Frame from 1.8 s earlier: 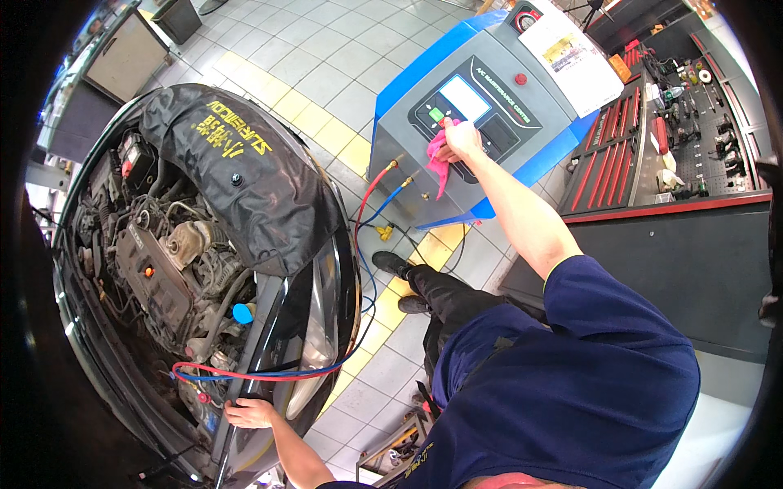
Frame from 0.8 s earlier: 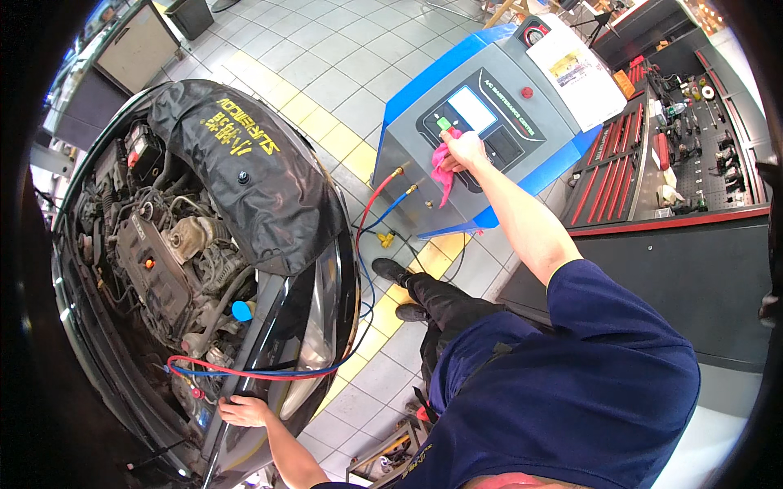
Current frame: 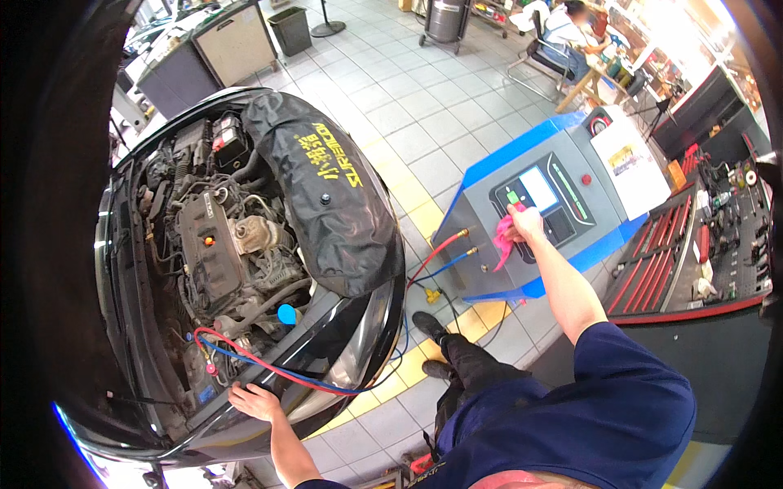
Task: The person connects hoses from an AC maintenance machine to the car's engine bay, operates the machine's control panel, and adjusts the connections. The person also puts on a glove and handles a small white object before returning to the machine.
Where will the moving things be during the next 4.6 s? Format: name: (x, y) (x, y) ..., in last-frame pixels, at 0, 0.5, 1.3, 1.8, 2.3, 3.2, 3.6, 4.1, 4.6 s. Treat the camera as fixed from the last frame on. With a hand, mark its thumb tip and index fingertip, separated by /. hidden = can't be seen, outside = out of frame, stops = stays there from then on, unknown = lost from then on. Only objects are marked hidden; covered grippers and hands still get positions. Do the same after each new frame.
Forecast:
pink cloth: (504, 235) (504, 235) (515, 230) (517, 237) (511, 239) (511, 241) (513, 239) (509, 241) (392, 230)
left hand: (246, 384)/(236, 383) (248, 384)/(237, 383) (252, 381)/(240, 380) (253, 386)/(241, 383) (252, 384)/(240, 384) (221, 372)/(210, 374) (216, 365)/(212, 378) (219, 369)/(215, 378) (223, 373)/(218, 380)
right hand: (507, 204)/(510, 225) (509, 204)/(511, 223) (514, 197)/(519, 214) (517, 203)/(522, 221) (514, 206)/(517, 225) (511, 207)/(516, 228) (513, 207)/(519, 228) (509, 214)/(515, 229) (388, 215)/(392, 214)

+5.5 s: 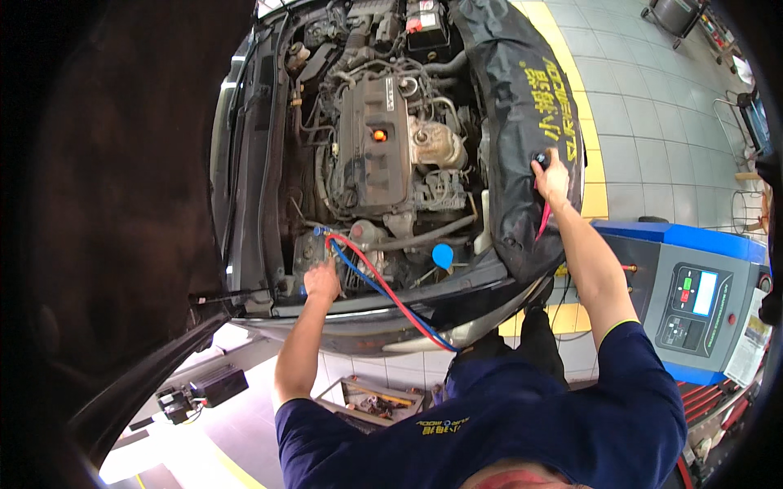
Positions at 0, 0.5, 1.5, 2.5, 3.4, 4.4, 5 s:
pink cloth: (544, 214) (549, 215) (582, 365) (575, 384) (574, 386) (569, 391) (567, 395)
small black valve cap: (541, 159) (550, 182) (599, 358) (592, 381) (591, 383) (588, 385) (586, 390)
left hand: (337, 274)/(328, 265) (338, 268)/(327, 270) (341, 268)/(330, 267) (340, 265)/(330, 263) (339, 268)/(331, 269) (342, 263)/(333, 264) (344, 256)/(328, 250)
right hand: (533, 162)/(547, 152) (544, 182)/(556, 175) (593, 352)/(602, 351) (586, 371)/(593, 372) (586, 373)/(591, 374) (582, 376)/(586, 377) (581, 381)/(585, 382)

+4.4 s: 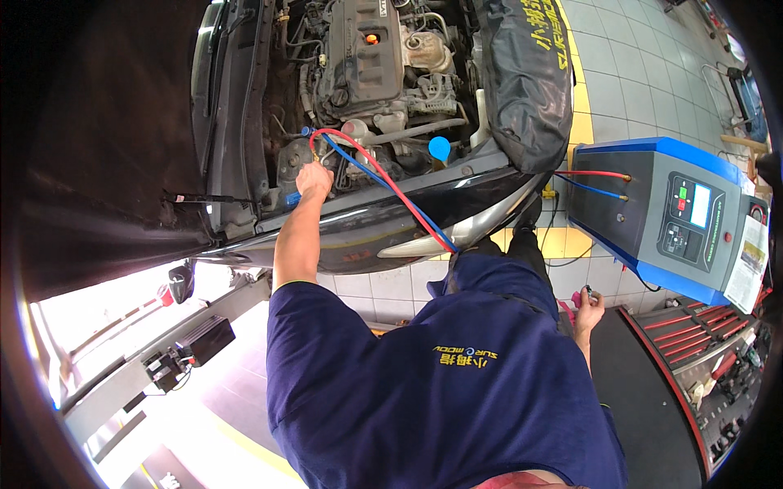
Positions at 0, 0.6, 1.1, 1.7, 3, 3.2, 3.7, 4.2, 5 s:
pink cloth: (571, 304) (570, 309) (576, 310) (550, 330) (557, 327) stops
small black valve cap: (593, 295) (591, 301) (592, 303) (572, 324) (582, 319) (580, 321) (580, 320) stops
left hand: (330, 171)/(320, 173) (332, 161)/(314, 160) (303, 122)/(299, 136) (303, 120)/(302, 138) (305, 123)/(305, 144) (310, 128)/(301, 133) (312, 129)/(300, 143) (309, 130)/(297, 130) (302, 121)/(298, 133)
right hand: (584, 288)/(587, 290) (583, 293)/(587, 296) (587, 303)/(592, 308) (565, 322)/(572, 328) (576, 312)/(580, 317) (575, 314)/(579, 320) (574, 313)/(577, 318) stops

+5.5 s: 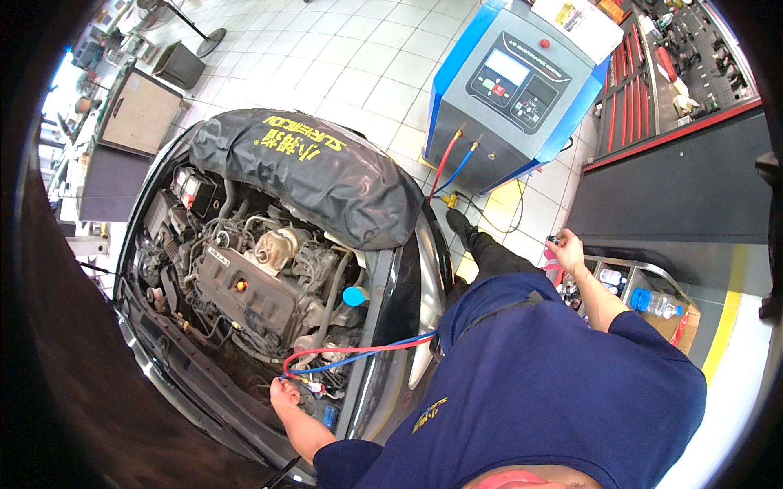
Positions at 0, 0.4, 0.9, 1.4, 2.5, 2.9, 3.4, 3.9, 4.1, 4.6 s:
pink cloth: (553, 260) (559, 261) (559, 269) (583, 301) (589, 339) (605, 326) (613, 302) (591, 385) (603, 388) hidden
small black valve cap: (553, 240) (564, 240) (566, 253) (597, 286) (603, 331) (617, 323) (620, 300) stops
left hand: (279, 375)/(282, 382) (283, 362)/(288, 370) (281, 358)/(283, 372) (290, 358)/(288, 369) (291, 364)/(291, 363) (394, 326)/(389, 327) (484, 339)/(477, 343) (522, 293)/(514, 298) (522, 289)/(514, 293) (522, 299)/(514, 304)
right hand: (548, 245)/(557, 241) (557, 246)/(568, 243) (559, 258)/(569, 258) (587, 288)/(597, 289) (599, 328)/(603, 333) (613, 319)/(615, 324) (619, 296)/(619, 305) (598, 381)/(595, 384) (608, 388)/(607, 391) (613, 334)/(612, 335)

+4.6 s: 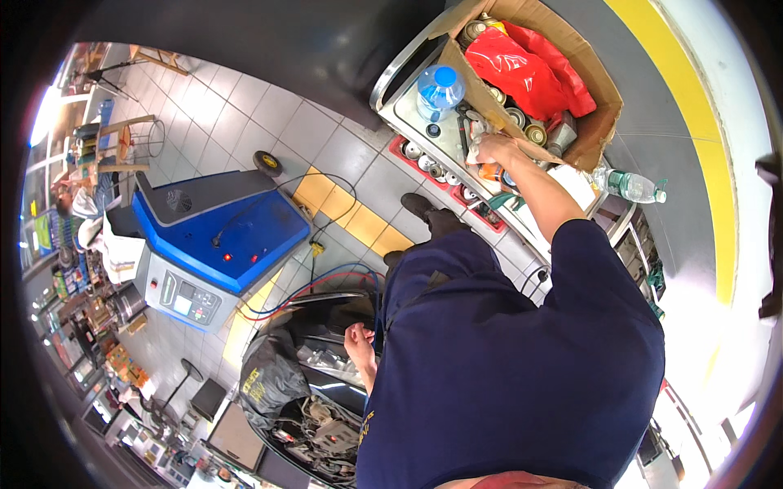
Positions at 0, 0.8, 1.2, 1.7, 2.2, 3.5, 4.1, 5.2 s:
white work glove: (477, 142) (434, 162) (338, 203) (243, 255) (178, 281) (129, 124) (108, 144) (94, 249)
left hand: (356, 323)/(363, 324) (346, 247)/(364, 217) (308, 226)/(328, 196) (224, 271)/(229, 234) (176, 318)/(193, 316) (126, 128)/(135, 125) (114, 141)/(117, 141) (97, 254)/(94, 239)
right hand: (480, 158)/(485, 151) (470, 119)/(424, 125) (355, 201)/(339, 188) (257, 232)/(250, 217) (172, 233)/(174, 229) (126, 133)/(125, 129) (107, 139)/(107, 139) (95, 242)/(95, 241)

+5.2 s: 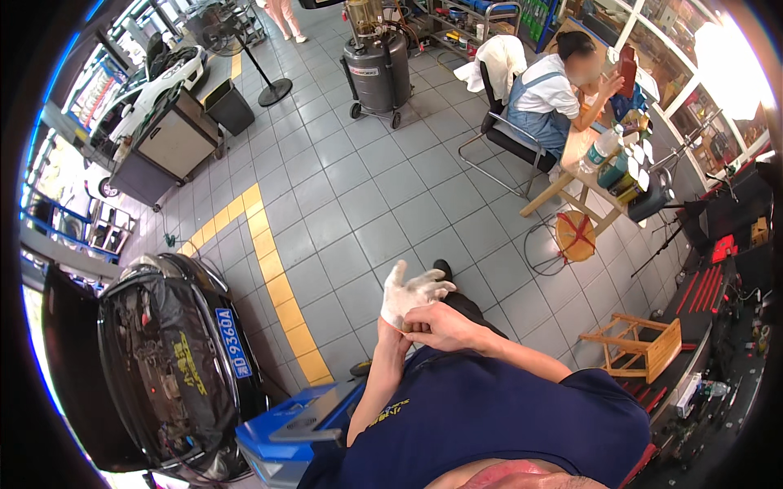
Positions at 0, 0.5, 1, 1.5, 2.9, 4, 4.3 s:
white work glove: (407, 293) (324, 179) (253, 167) (248, 143) (192, 191) (218, 97) (234, 89)
left hand: (402, 261)/(440, 266) (306, 164)/(323, 160) (247, 169)/(254, 166) (240, 146)/(259, 138) (193, 184)/(201, 185) (225, 92)/(225, 97) (240, 85)/(240, 91)
right hand: (410, 336)/(414, 332) (348, 211)/(349, 211) (260, 173)/(264, 172) (247, 143)/(251, 145) (237, 133)/(239, 134) (265, 109)/(264, 111) (292, 77)/(291, 80)

